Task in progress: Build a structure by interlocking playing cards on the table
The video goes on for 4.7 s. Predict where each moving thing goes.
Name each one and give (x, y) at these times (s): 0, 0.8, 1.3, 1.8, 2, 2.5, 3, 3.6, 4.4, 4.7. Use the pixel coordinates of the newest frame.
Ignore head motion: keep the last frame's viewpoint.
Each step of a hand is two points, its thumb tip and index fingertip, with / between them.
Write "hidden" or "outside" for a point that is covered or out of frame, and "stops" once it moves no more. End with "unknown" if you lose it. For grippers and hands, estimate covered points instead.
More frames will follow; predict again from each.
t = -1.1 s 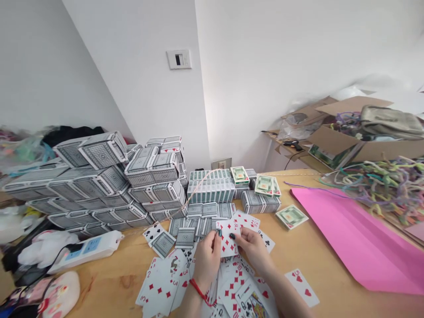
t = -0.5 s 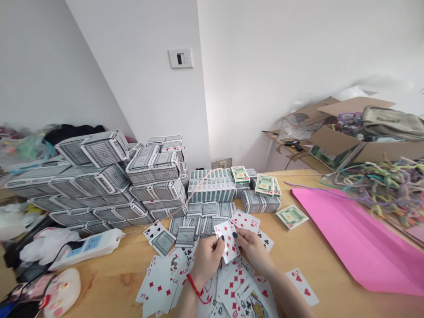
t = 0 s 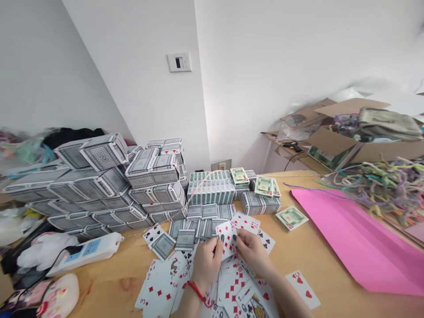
seven of diamonds playing card: (226, 239) (225, 238) (225, 240) (220, 239) (218, 239) (216, 241) (216, 241) (216, 242) (220, 248) (219, 247)
right hand: (235, 237)/(239, 247) (238, 234)/(239, 242) (233, 243)/(234, 246) (230, 249)/(234, 250) (229, 251)/(233, 254) (227, 253)/(230, 258) (225, 251)/(231, 258) (227, 254)/(233, 258) (227, 248)/(235, 255) (228, 250)/(234, 255)

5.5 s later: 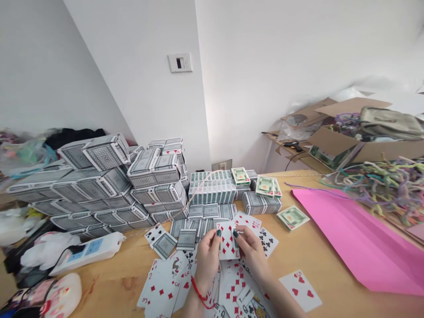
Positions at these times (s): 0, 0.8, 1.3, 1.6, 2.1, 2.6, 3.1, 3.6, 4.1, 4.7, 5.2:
seven of diamonds playing card: (228, 240) (228, 245) (231, 247) (230, 247) (230, 248) (232, 250) (235, 252) (232, 257) (234, 257) (231, 252) (230, 249)
gray-backed playing card with folded edges: (236, 241) (236, 244) (239, 246) (239, 246) (239, 246) (240, 247) (243, 248) (239, 251) hidden hidden hidden
left hand: (221, 234)/(224, 234) (220, 237)/(223, 233) (221, 238)/(223, 230) (221, 236)/(224, 230) (221, 237)/(224, 231) (223, 240)/(225, 236) (225, 240)/(228, 238) (220, 243)/(225, 245) (223, 244)/(228, 240) (229, 238)/(227, 245) (225, 236)/(227, 242)
right hand: (236, 234)/(234, 232) (237, 234)/(236, 238) (239, 234)/(235, 229) (238, 233)/(234, 227) (236, 234)/(233, 231) (237, 235)/(231, 231) (239, 237)/(234, 234) (240, 235)/(233, 239) (235, 235)/(241, 249) (235, 240)/(237, 252) (238, 232)/(237, 243)

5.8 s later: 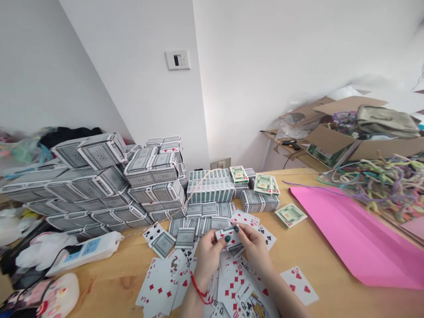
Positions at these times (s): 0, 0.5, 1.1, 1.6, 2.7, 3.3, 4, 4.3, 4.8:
seven of diamonds playing card: (228, 238) (227, 243) (228, 240) (229, 242) (228, 248) (227, 240) (236, 245) (236, 244) (236, 238)
gray-backed playing card with folded edges: (235, 248) (230, 258) (231, 269) stops
left hand: (228, 237)/(227, 240) (221, 235)/(224, 234) (220, 235)/(223, 232) (220, 237)/(224, 232) (225, 236)/(223, 245) (222, 235)/(225, 228) (226, 239)/(227, 234) (224, 239)/(224, 235) (220, 237)/(221, 237)
right hand: (237, 228)/(233, 229) (233, 237)/(234, 242) (236, 232)/(237, 237) (235, 234)/(234, 232) (233, 234)/(232, 242) (234, 233)/(229, 231) (235, 232)/(229, 237) (235, 230)/(226, 242) (237, 227)/(228, 240)

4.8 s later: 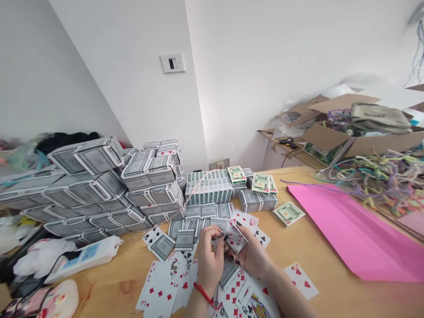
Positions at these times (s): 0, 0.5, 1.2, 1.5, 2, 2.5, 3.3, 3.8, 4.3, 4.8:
seven of diamonds playing card: (235, 238) (231, 238) (226, 239) (225, 239) (226, 238) (229, 234) (233, 230) (232, 239) stops
left hand: (219, 238)/(220, 238) (228, 250)/(233, 249) (224, 247)/(225, 226) (223, 246)/(225, 226) (225, 244)/(227, 225) (227, 246)/(226, 225) (223, 247)/(219, 220) (225, 239)/(230, 236) (234, 253)/(232, 230) (234, 254)/(231, 230)
right hand: (236, 227)/(227, 240) (232, 229)/(229, 236) (231, 231)/(232, 225) (230, 235)/(232, 224) (230, 234)/(229, 229) (231, 234)/(231, 227) (231, 234)/(239, 221) (226, 254)/(232, 221) (237, 235)/(236, 217) (238, 234)/(232, 218)

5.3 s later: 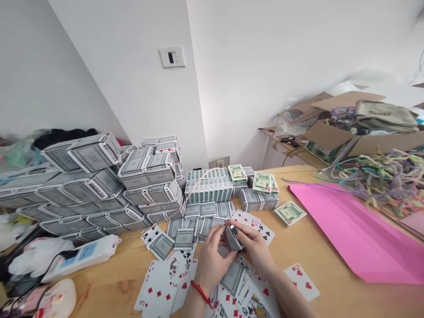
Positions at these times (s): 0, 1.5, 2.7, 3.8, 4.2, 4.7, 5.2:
seven of diamonds playing card: (232, 238) (232, 239) (226, 236) (227, 237) (227, 236) (223, 247) (224, 251)
left hand: (231, 251)/(227, 226) (228, 250)/(229, 226) (222, 244)/(222, 224) (219, 233)/(223, 231) (220, 234)/(225, 231) (216, 234)/(218, 236) (217, 233)/(220, 237)
right hand: (237, 232)/(229, 222) (235, 230)/(234, 234) (231, 236)/(226, 231) (235, 231)/(239, 233) (236, 230)/(238, 235) (226, 241)/(230, 246) (225, 248)/(230, 255)

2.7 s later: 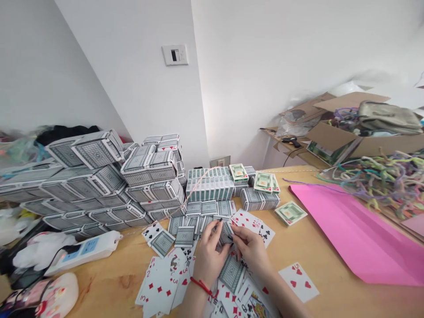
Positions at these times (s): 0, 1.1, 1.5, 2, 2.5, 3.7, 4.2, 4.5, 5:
seven of diamonds playing card: (226, 234) (227, 235) (227, 235) (223, 245) (224, 249) (222, 231) (221, 225) (221, 225) hidden
six of diamonds playing card: (246, 221) (246, 221) (246, 221) (246, 221) (246, 221) (246, 221) (241, 221) (241, 221) (230, 225)
left hand: (222, 243)/(223, 223) (220, 231)/(223, 229) (220, 233)/(225, 230) (217, 232)/(218, 235) (217, 231)/(220, 236) (215, 230)/(217, 244) (212, 227)/(198, 215) (209, 227)/(207, 221) (220, 230)/(220, 224)
right hand: (231, 234)/(227, 229) (236, 230)/(239, 232) (237, 229)/(238, 234) (226, 239)/(230, 244) (225, 246)/(230, 253) (227, 240)/(230, 241) (244, 228)/(247, 215) (244, 227)/(247, 217) (235, 233)/(240, 220)

